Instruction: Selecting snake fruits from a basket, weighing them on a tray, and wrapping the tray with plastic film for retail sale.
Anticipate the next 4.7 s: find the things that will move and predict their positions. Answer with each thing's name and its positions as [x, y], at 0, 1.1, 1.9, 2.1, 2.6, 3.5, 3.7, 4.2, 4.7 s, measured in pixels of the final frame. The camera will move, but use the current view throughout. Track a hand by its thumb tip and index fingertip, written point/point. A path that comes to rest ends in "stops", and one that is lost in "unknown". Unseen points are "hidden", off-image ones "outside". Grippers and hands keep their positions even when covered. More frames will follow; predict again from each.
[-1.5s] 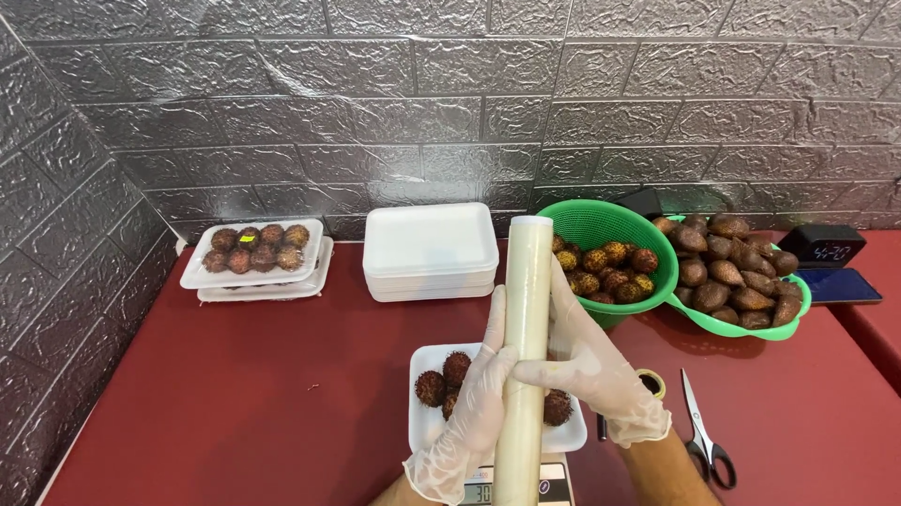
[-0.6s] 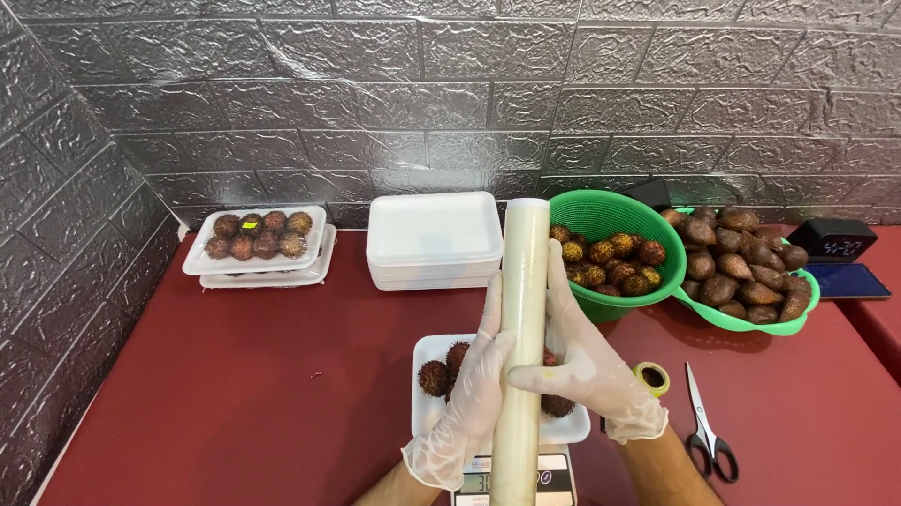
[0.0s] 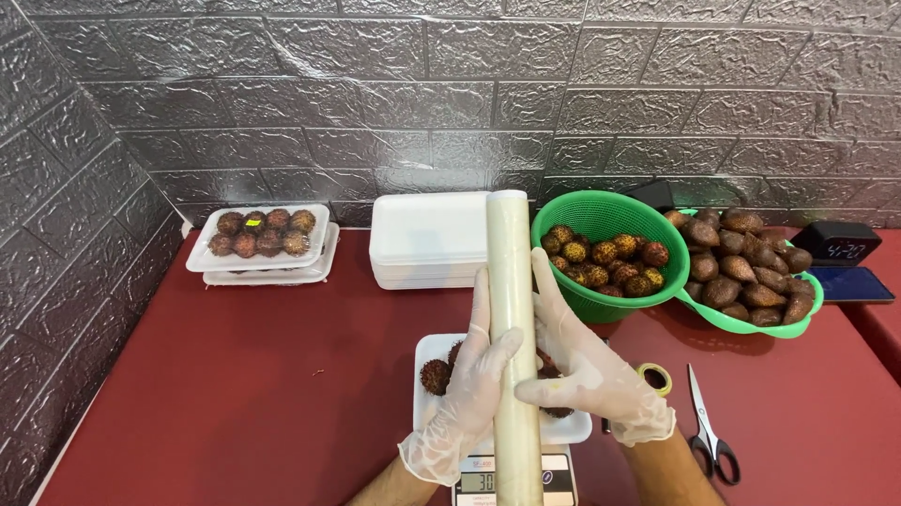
roll of clear plastic film: [514, 350] [510, 346] [501, 340] [503, 340] [474, 318] [477, 297] stops
left hand: [518, 330]/[480, 270] [525, 357]/[469, 265] [513, 357]/[457, 258] [518, 361]/[459, 257] [496, 336]/[415, 249] [505, 333]/[431, 251] stops
right hand: [515, 390]/[535, 248] [502, 402]/[523, 256] [502, 418]/[511, 271] [499, 420]/[516, 269] [521, 398]/[512, 287] [531, 373]/[521, 268] [522, 375]/[519, 266] [505, 389]/[516, 265] [505, 373]/[514, 265]

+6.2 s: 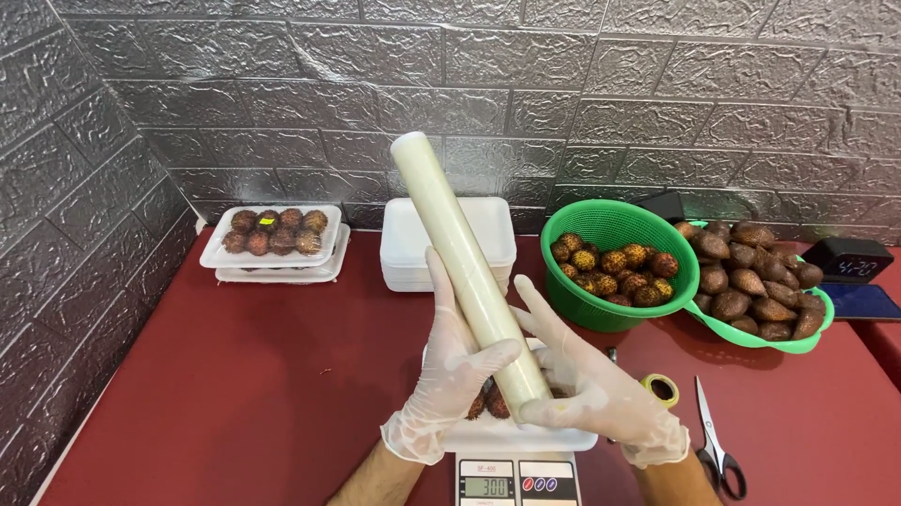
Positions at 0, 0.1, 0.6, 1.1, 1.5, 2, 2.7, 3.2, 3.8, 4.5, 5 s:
roll of clear plastic film: [470, 280] [475, 279] [468, 277] [484, 281] [510, 301] [512, 319] [512, 316] [514, 318] [516, 318] [518, 320] [525, 319]
left hand: [517, 341]/[433, 247] [520, 341]/[436, 247] [513, 337]/[429, 245] [496, 310]/[447, 246] [530, 344]/[477, 261] [541, 359]/[507, 290] [518, 319]/[509, 276] [522, 322]/[510, 281] [525, 323]/[509, 278] [529, 326]/[513, 281] [541, 338]/[509, 291]
right hand: [516, 410]/[519, 278] [514, 416]/[515, 278] [523, 416]/[519, 277] [538, 347]/[519, 292] [576, 306]/[572, 313] [577, 304]/[553, 301] [563, 318]/[541, 308] [567, 315]/[546, 318] [560, 316]/[548, 311] [553, 320]/[546, 318] [550, 323]/[546, 334]

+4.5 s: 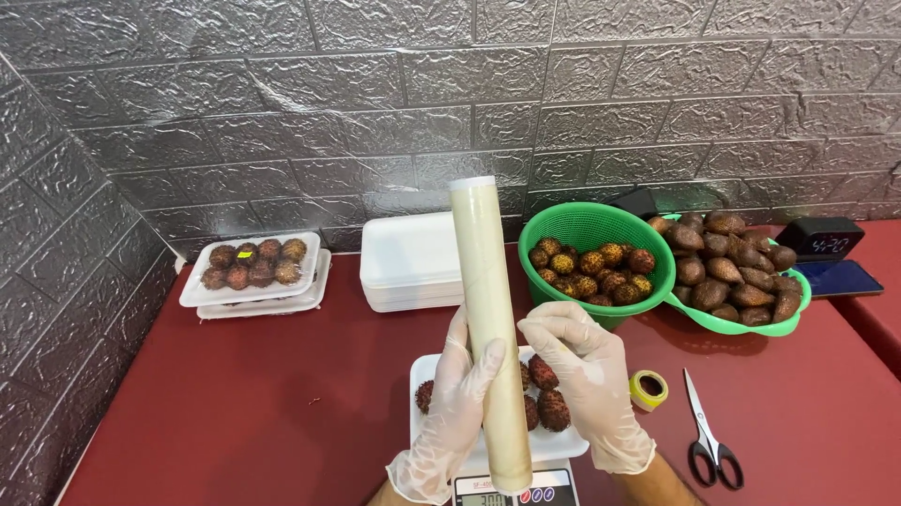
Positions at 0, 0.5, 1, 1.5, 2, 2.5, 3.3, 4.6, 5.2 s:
roll of clear plastic film: [493, 335] [500, 332] [485, 345] [479, 359] [471, 359] [485, 364] [485, 361] [450, 356] [432, 347]
left hand: [501, 340]/[486, 295] [516, 350]/[484, 305] [512, 371]/[502, 317] [500, 390]/[510, 344] [485, 380]/[501, 330] [506, 387]/[517, 353] [506, 389]/[519, 358] [445, 343]/[463, 311] [429, 335]/[443, 307]
right hand: [527, 331]/[520, 330] [525, 333]/[522, 345] [524, 335]/[519, 350] [519, 340]/[514, 356] [512, 338]/[508, 342] [511, 338]/[506, 339] [525, 343]/[525, 349] [498, 376]/[480, 383] [494, 362]/[493, 375]

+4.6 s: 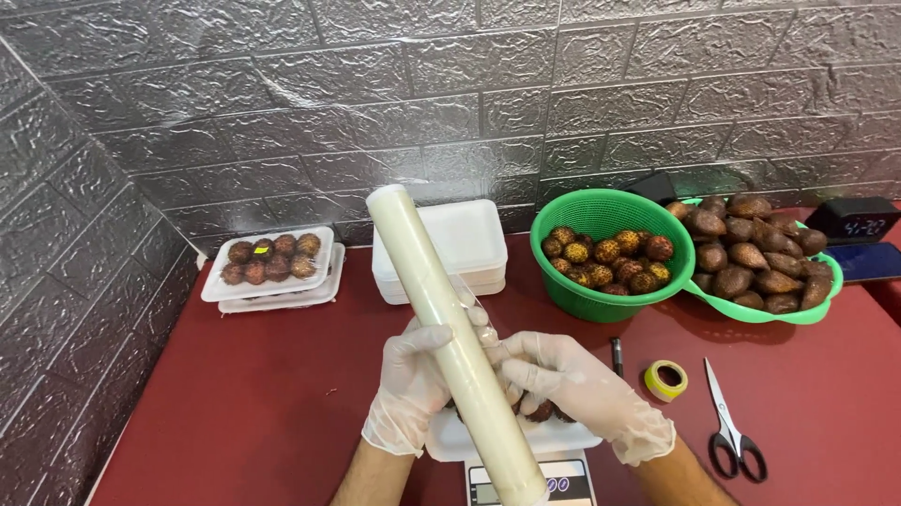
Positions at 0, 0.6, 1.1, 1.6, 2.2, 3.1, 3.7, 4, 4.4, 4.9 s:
roll of clear plastic film: [456, 346] [438, 336] [434, 337] [417, 327] [416, 328] [545, 381] [541, 382] [536, 377] stops
left hand: [450, 333]/[469, 301] [434, 325]/[449, 297] [423, 318]/[442, 292] [408, 315]/[424, 287] [407, 315]/[423, 286] [535, 407]/[560, 390] [539, 408]/[566, 392] [536, 399]/[566, 379] [540, 394]/[561, 376] [543, 391]/[558, 374]
right hand: [505, 366]/[488, 372] [502, 351]/[500, 365] [494, 368]/[475, 365] [497, 378]/[501, 383] [495, 378]/[502, 384] [588, 269]/[569, 278] [586, 275]/[578, 295] [597, 271]/[584, 288] [605, 268]/[590, 285] [610, 266]/[595, 282]

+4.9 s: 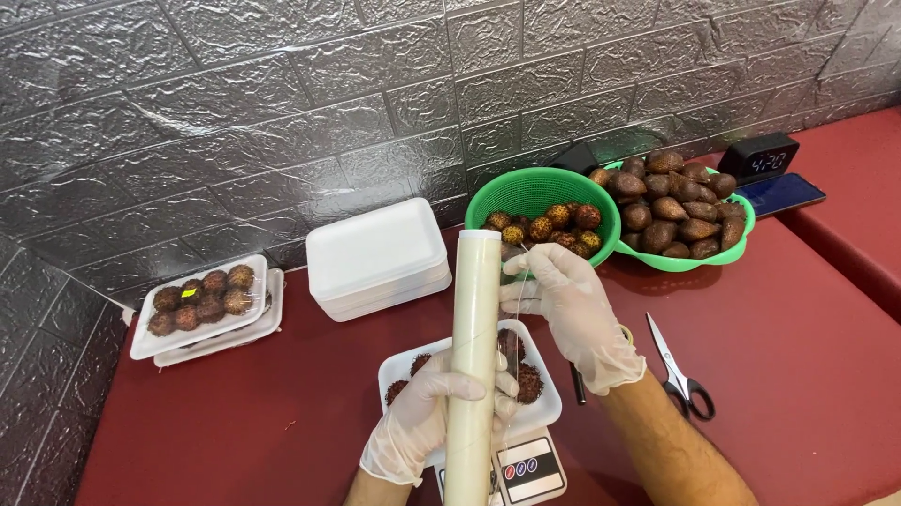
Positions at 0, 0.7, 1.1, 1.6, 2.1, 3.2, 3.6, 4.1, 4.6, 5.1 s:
roll of clear plastic film: [472, 377] [452, 370] [426, 369] [426, 367] [426, 363] [447, 372] [466, 386] [474, 385] [475, 385] [470, 379]
left hand: [484, 390]/[500, 367] [461, 381]/[481, 359] [437, 366]/[455, 338] [439, 362]/[456, 337] [445, 348]/[438, 326] [463, 340]/[449, 332] [488, 352]/[466, 346] [497, 358]/[470, 346] [497, 359]/[473, 349] [492, 358]/[450, 339]
right hand: [530, 251]/[521, 269] [486, 271]/[464, 306] [446, 321]/[450, 339] [450, 317]/[462, 334] [465, 301]/[464, 320] [497, 304]/[491, 316] [527, 313]/[523, 326] [545, 323]/[539, 335] [550, 323]/[546, 332] [552, 322]/[549, 332]

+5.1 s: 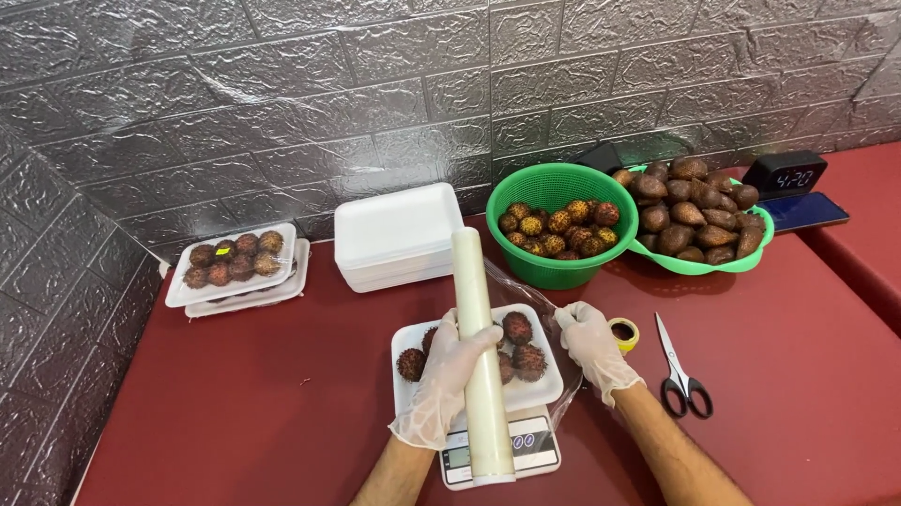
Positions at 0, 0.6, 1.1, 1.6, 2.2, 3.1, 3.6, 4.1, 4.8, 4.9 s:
roll of clear plastic film: [479, 353] [470, 357] [468, 363] [459, 359] [451, 360] [435, 368] [418, 371] [405, 373] [387, 379] [386, 381]
left hand: [503, 329]/[464, 312] [488, 332]/[462, 311] [484, 338]/[453, 314] [472, 336]/[441, 303] [468, 338]/[431, 302] [447, 345]/[404, 305] [429, 355]/[387, 310] [411, 339]/[392, 313] [395, 350]/[386, 341] [389, 347]/[373, 332]

